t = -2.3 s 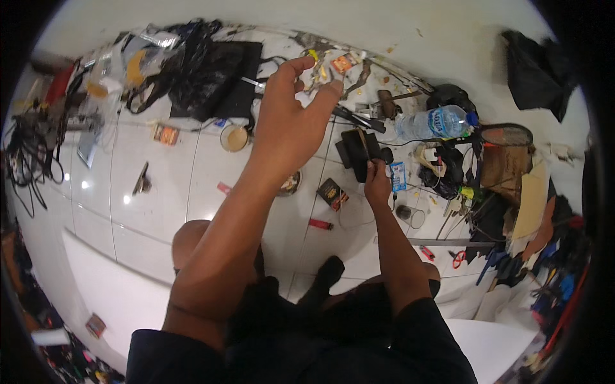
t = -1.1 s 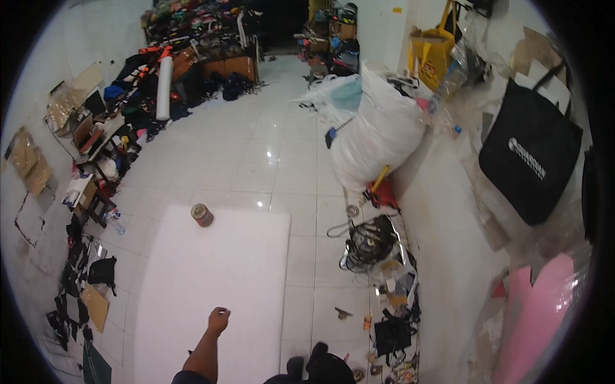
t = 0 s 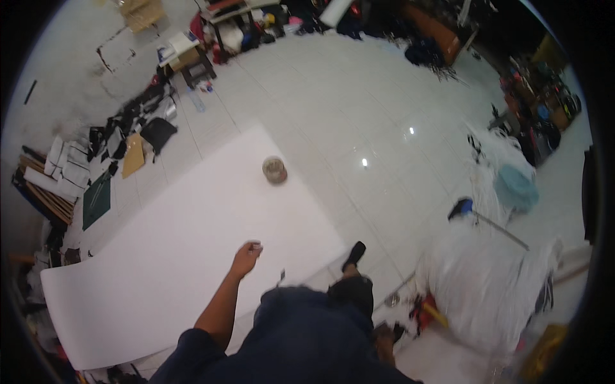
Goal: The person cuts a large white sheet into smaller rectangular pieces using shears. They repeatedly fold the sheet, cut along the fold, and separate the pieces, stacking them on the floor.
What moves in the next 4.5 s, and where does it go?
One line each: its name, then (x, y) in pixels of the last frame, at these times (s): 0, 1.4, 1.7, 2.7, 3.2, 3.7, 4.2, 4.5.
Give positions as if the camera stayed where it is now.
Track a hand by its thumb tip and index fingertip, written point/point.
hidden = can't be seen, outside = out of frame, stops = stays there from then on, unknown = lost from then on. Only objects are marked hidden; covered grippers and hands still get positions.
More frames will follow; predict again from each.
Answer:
left hand: (257, 252)/(254, 250) (235, 132)/(231, 140) (263, 135)/(268, 140) (170, 143)/(177, 145) (97, 194)/(101, 198) (95, 205)/(100, 205) (78, 239)/(81, 239) (64, 260)/(69, 260)
right hand: (373, 336)/(374, 337) (330, 95)/(332, 96) (260, 33)/(263, 34) (135, 94)/(137, 94) (118, 122)/(121, 121) (74, 162)/(76, 160) (53, 221)/(55, 221) (51, 253)/(52, 254)

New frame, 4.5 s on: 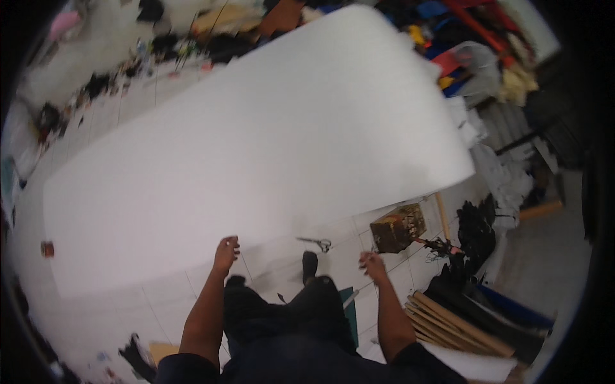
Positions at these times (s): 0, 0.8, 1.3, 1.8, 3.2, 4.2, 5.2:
long white foam sheet: (259, 149) (270, 213) (269, 200) (266, 200) (246, 208) (226, 206) (267, 199)
left hand: (236, 238)/(235, 239) (231, 253)/(233, 262) (235, 242)/(236, 250) (232, 247)/(232, 248) (230, 253)/(229, 252) (235, 252)/(230, 256) (229, 247)/(227, 255)
right hand: (362, 257)/(361, 255) (382, 201)/(382, 205) (355, 199)/(354, 203) (296, 231)/(300, 226) (295, 220)/(295, 216) (297, 223)/(299, 218) (303, 227)/(304, 227)

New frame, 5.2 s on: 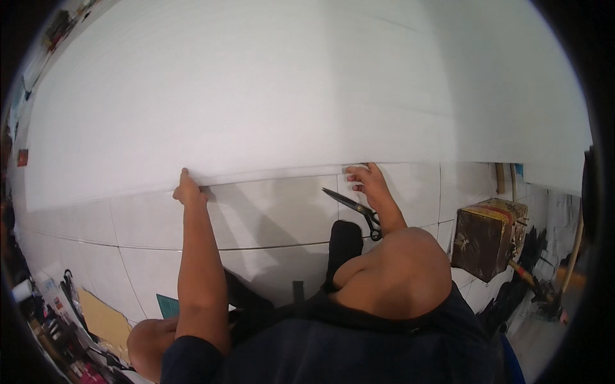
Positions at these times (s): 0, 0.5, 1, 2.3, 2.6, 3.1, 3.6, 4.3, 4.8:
large black shears: (357, 207) (357, 207) (357, 207) (357, 207) (357, 207) (357, 207) (360, 211) (338, 203) (339, 197)
long white foam sheet: (288, 82) (292, 86) (268, 70) (176, 62) (199, 62) (278, 58) (299, 76) (309, 84) (309, 79)
left hand: (185, 168)/(184, 183) (176, 167)/(182, 184) (181, 168)/(177, 192) (193, 131)/(166, 125) (187, 131)/(162, 125) (277, 156)/(262, 130) (304, 179)/(310, 154) (323, 178)/(321, 157) (328, 178)/(325, 165)
right hand: (351, 165)/(353, 167) (366, 162)/(368, 175) (279, 147)/(278, 119) (261, 128)/(259, 100) (281, 140)/(280, 115) (355, 179)/(357, 164) (374, 242)/(378, 230) (332, 230)/(334, 235) (331, 222)/(336, 227)

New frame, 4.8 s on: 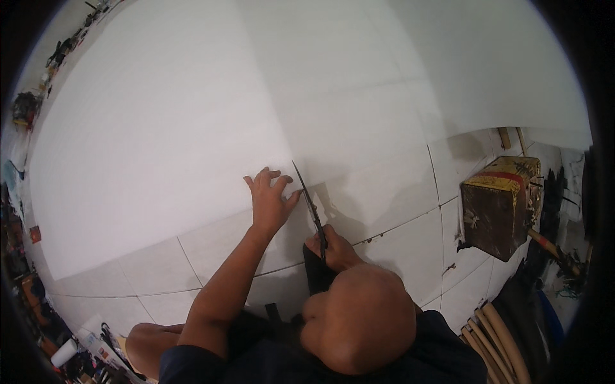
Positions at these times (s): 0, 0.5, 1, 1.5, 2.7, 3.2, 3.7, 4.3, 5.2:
large black shears: (314, 210) (312, 206) (301, 173) (290, 143) (265, 86) (250, 40) (240, 15) (240, 21) outside
long white foam sheet: (245, 96) (248, 94) (249, 92) (250, 82) (241, 83) (241, 91) (234, 94) (231, 68) (228, 75)
left hand: (296, 193)/(289, 181) (294, 192)/(291, 185) (289, 197)/(290, 190) (287, 200)/(288, 191) (315, 203)/(301, 166) (314, 206)/(304, 170) (314, 209)/(303, 172) (248, 73)/(220, 58) (258, 95)/(228, 81)
right hand: (308, 241)/(320, 240) (307, 236)/(318, 238) (298, 200)/(309, 207) (286, 163)/(299, 176) (258, 100)/(273, 117) (243, 46)/(257, 67) (231, 26)/(245, 41) (237, 36)/(248, 49) (224, 1)/(237, 11)

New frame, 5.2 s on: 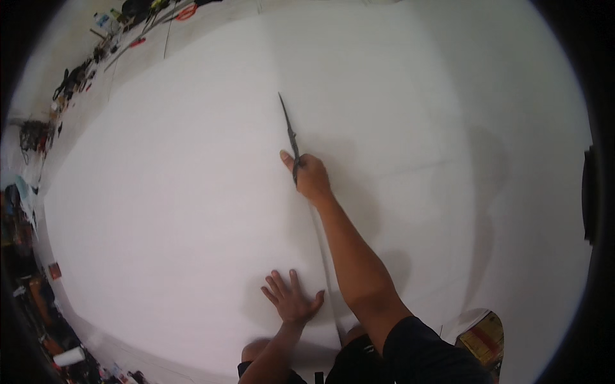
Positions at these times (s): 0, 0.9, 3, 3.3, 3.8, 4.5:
large black shears: (292, 136) (279, 87) (406, 356) stops
long white foam sheet: (269, 182) (269, 160) (504, 262) (487, 242) (560, 201) hidden
left hand: (319, 293)/(289, 273) (267, 145)/(244, 128) outside outside outside unknown
right hand: (283, 154)/(300, 175) (270, 101)/(285, 125) (380, 344)/(389, 332) (376, 328)/(381, 316) (526, 349)/(526, 329) unknown

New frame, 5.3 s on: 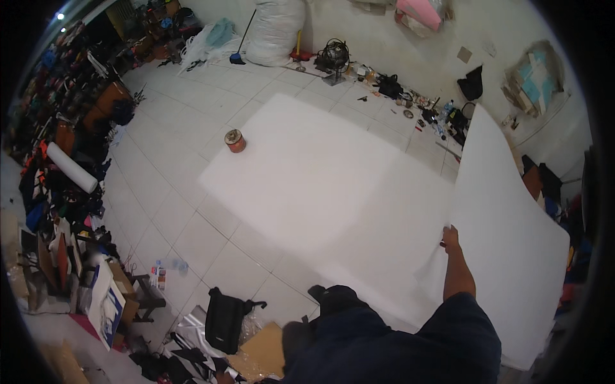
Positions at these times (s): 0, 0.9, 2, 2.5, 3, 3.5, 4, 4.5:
long white foam sheet: (500, 240) (380, 159) (260, 78) (264, 96) (260, 125) (274, 151) (276, 154) (265, 148)
cement-filled tin can weight: (235, 141) (235, 141) (235, 141) (235, 141) (235, 141) (235, 141) (236, 138) (220, 132)
left hand: (222, 363)/(219, 364) (113, 181)/(113, 179) (175, 85)/(178, 84) (230, 96)/(231, 100) (250, 106)/(255, 110) (256, 123)/(259, 127) (257, 130)/(259, 133) (253, 131)/(252, 130)
right hand: (446, 226)/(449, 222) (291, 130)/(303, 131) (208, 108)/(213, 108) (213, 128)/(219, 127) (216, 131)/(218, 129) (228, 133)/(229, 138) (235, 134)/(235, 139) (220, 127)/(218, 130)

